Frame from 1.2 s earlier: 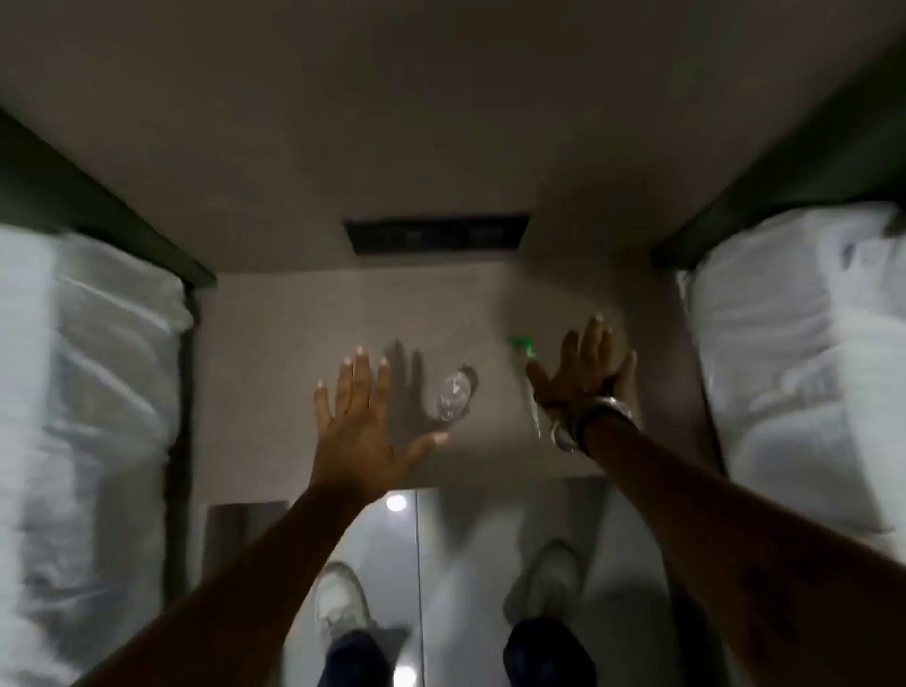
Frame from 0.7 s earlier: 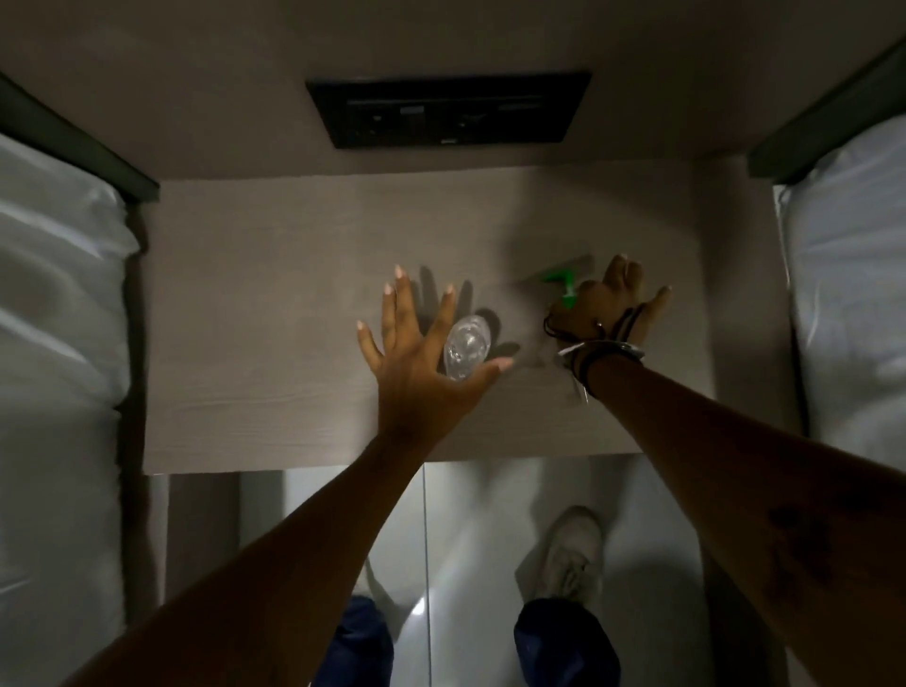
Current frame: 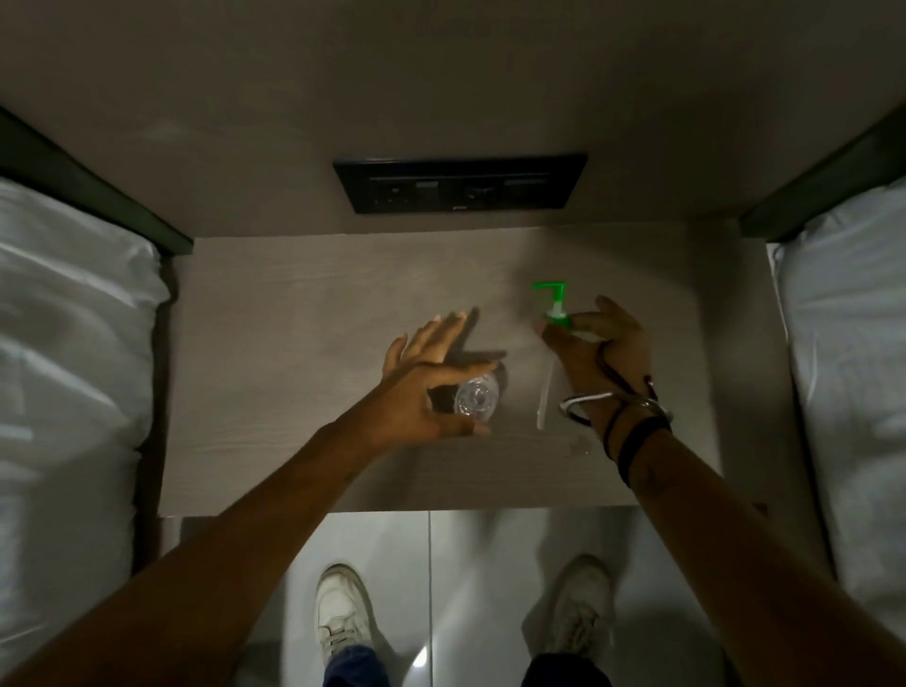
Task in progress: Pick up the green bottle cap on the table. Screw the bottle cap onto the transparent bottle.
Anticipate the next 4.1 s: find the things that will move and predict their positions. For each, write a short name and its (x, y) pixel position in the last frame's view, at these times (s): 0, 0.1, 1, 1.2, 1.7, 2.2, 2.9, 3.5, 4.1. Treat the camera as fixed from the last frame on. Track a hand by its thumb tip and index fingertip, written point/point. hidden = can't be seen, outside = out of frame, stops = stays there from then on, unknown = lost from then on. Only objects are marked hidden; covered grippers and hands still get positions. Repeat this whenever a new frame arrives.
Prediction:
green pump bottle cap with tube: (569, 303) (568, 292) (474, 390) (472, 404) (474, 402) (479, 396) (481, 396) (485, 400) (481, 407)

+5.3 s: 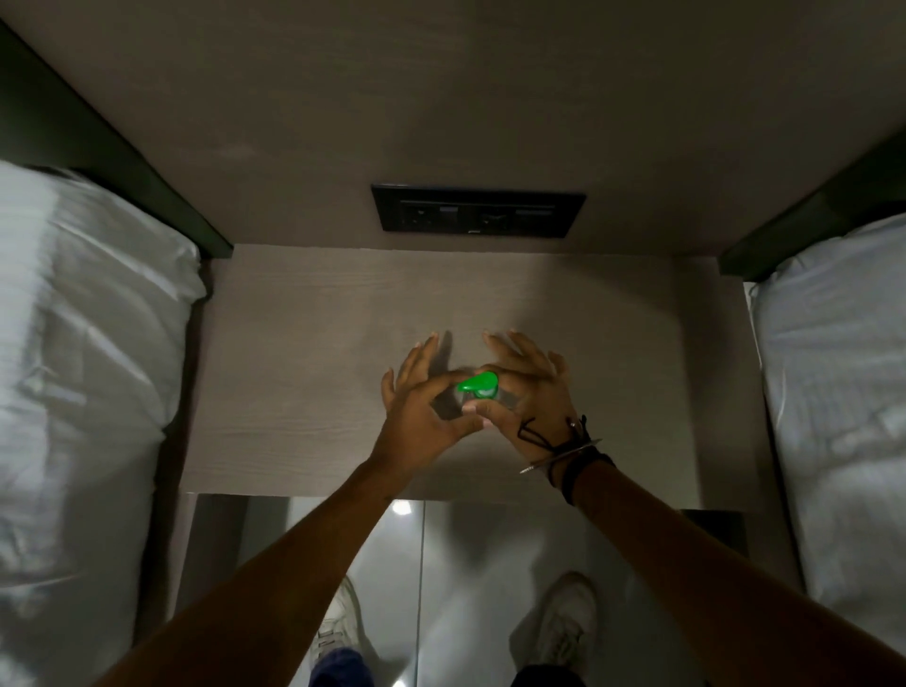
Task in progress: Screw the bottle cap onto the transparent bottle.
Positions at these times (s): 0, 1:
small transparent bottle: (471, 394) (489, 391)
right hand: (466, 401)/(477, 372) (502, 383)/(476, 364)

